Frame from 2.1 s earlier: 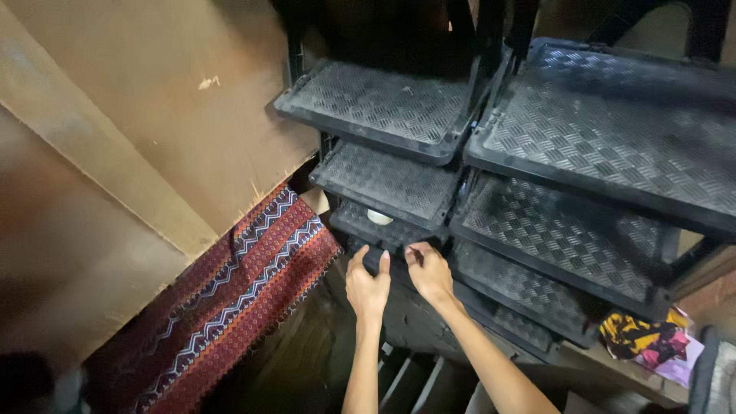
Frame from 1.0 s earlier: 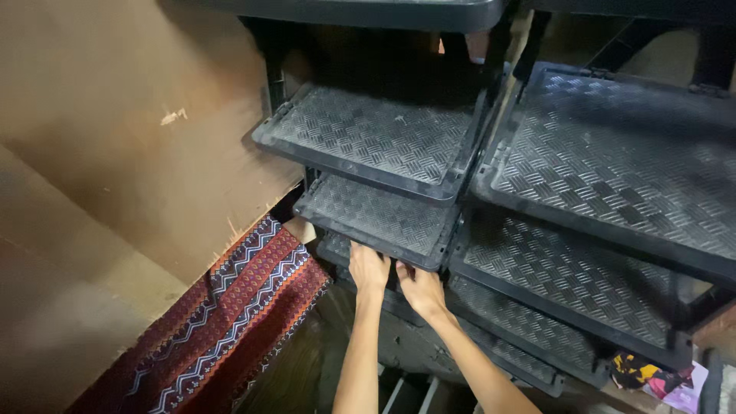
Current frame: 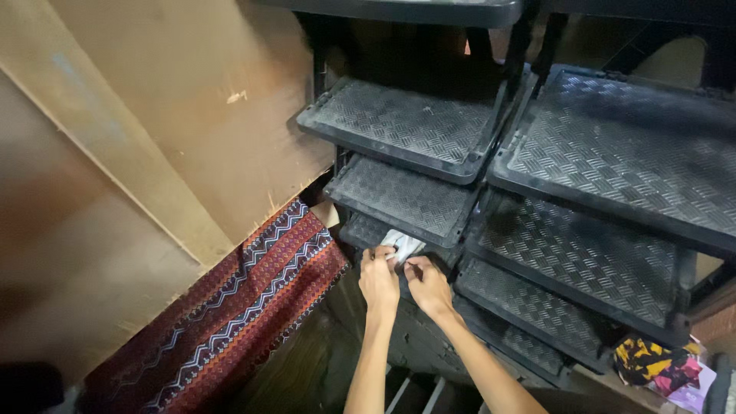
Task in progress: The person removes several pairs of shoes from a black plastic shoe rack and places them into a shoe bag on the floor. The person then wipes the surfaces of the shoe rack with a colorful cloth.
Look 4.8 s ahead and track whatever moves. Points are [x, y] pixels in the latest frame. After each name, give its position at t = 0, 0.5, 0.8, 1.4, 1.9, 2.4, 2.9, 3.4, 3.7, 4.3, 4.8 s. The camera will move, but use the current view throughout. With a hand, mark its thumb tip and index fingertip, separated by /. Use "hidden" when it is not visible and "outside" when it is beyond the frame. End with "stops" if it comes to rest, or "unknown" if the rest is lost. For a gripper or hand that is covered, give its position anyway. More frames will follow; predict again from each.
white sneaker: [401, 245] [401, 260] [401, 265] [402, 269] [405, 281] [417, 287] [458, 308] [510, 332] [546, 346] [615, 368] [704, 409]
left hand: [390, 260]/[389, 251] [390, 281]/[388, 273] [393, 293]/[388, 286] [396, 283]/[379, 270] [406, 274]/[379, 261] [425, 280]/[388, 265] [462, 303]/[427, 282] [519, 332]/[480, 299] [559, 345]/[515, 307] [635, 380]/[583, 330] outside/[669, 362]
right hand: [408, 267]/[412, 262] [407, 274]/[416, 272] [401, 273]/[425, 266] [405, 289]/[423, 269] [412, 308]/[424, 274] [432, 301]/[435, 273] [471, 290]/[473, 272] [524, 319]/[526, 300] [562, 333]/[563, 314] [629, 364]/[629, 344] [722, 413]/[721, 392]

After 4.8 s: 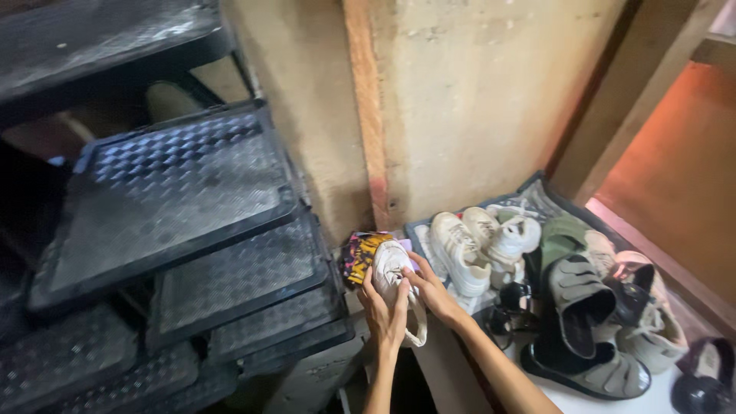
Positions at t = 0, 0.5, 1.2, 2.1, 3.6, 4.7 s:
white sneaker: [396, 282] [455, 262] [537, 245] [554, 246] [546, 261] [553, 272]
left hand: [405, 283]/[369, 269] [466, 261]/[429, 243] [553, 243]/[515, 219] [575, 235]/[537, 218] [528, 231]/[506, 217] [432, 248]/[416, 235]
right hand: [407, 271]/[404, 255] [468, 252]/[468, 239] [553, 237]/[554, 225] [572, 240]/[571, 235] [557, 230]/[563, 222] [459, 234]/[457, 227]

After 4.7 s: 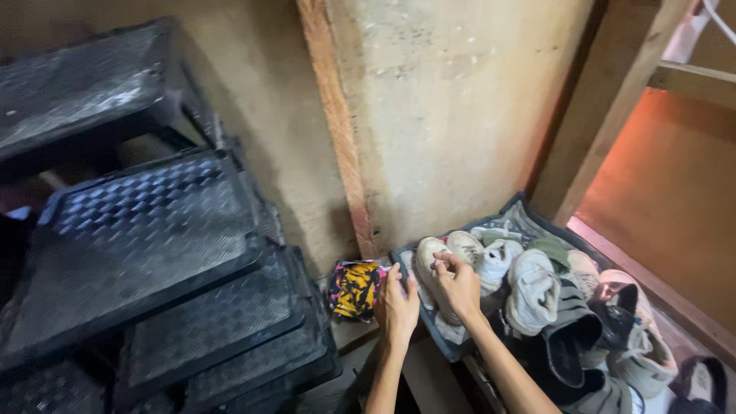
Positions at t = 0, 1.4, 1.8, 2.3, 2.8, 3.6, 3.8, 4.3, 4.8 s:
left hand: [412, 277]/[396, 264] [299, 340]/[282, 333] [261, 379]/[246, 374] outside outside outside outside outside outside
right hand: [438, 261]/[437, 254] [323, 315]/[324, 308] [286, 350]/[284, 338] [234, 403]/[232, 391] outside outside outside [198, 411]/[200, 398] [195, 405]/[203, 392]

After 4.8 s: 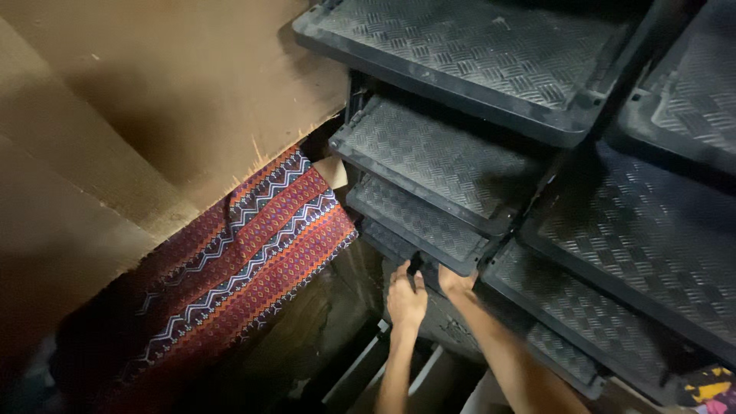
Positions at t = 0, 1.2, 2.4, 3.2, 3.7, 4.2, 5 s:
black lace-up ankle boot: hidden [450, 303] [513, 363] outside outside outside outside
left hand: [417, 273]/[406, 261] [441, 307]/[425, 290] [483, 367]/[477, 374] outside/[579, 404] outside outside outside
right hand: [443, 252]/[451, 249] [462, 342]/[459, 320] [546, 343]/[541, 332] outside outside outside outside

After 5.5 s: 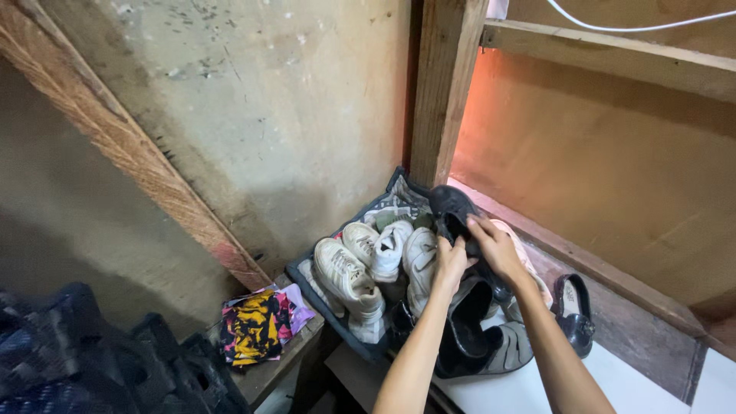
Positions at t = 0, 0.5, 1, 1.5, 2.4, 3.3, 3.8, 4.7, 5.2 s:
black lace-up ankle boot: [462, 227] [462, 232] [471, 234] [472, 238] [446, 295] [446, 295] [446, 295] hidden hidden
left hand: [462, 236]/[454, 223] [468, 236]/[452, 228] [454, 229]/[440, 218] [442, 230]/[432, 219] [349, 257]/[338, 243] [263, 316]/[251, 303] [216, 382]/[203, 367] outside outside
right hand: [470, 224]/[469, 216] [470, 228]/[473, 216] [492, 216]/[499, 205] [490, 220]/[504, 205] [405, 236]/[410, 220] [288, 292]/[291, 274] [246, 339]/[248, 322] outside outside

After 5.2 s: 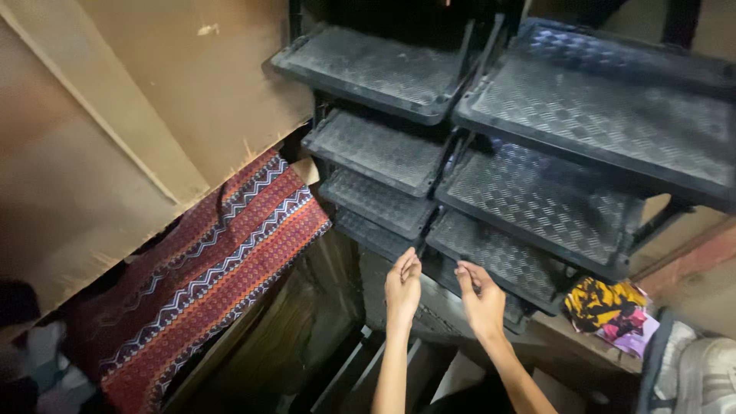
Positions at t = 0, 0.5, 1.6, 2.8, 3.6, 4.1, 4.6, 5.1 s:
black lace-up ankle boot: hidden hidden hidden [384, 252] [390, 302] [407, 312] [452, 320] [520, 338]
left hand: [416, 261]/[412, 249] [375, 266]/[372, 255] [366, 251]/[361, 246] [381, 270]/[383, 271] [386, 350]/[377, 323] [396, 367]/[392, 328] [446, 364]/[416, 311] [513, 381]/[477, 307]
right hand: [462, 268]/[462, 262] [399, 262]/[401, 257] [381, 216]/[391, 206] [397, 255]/[402, 247] [397, 286]/[409, 272] [419, 289]/[429, 280] [470, 292]/[474, 281] [547, 309]/[551, 298]

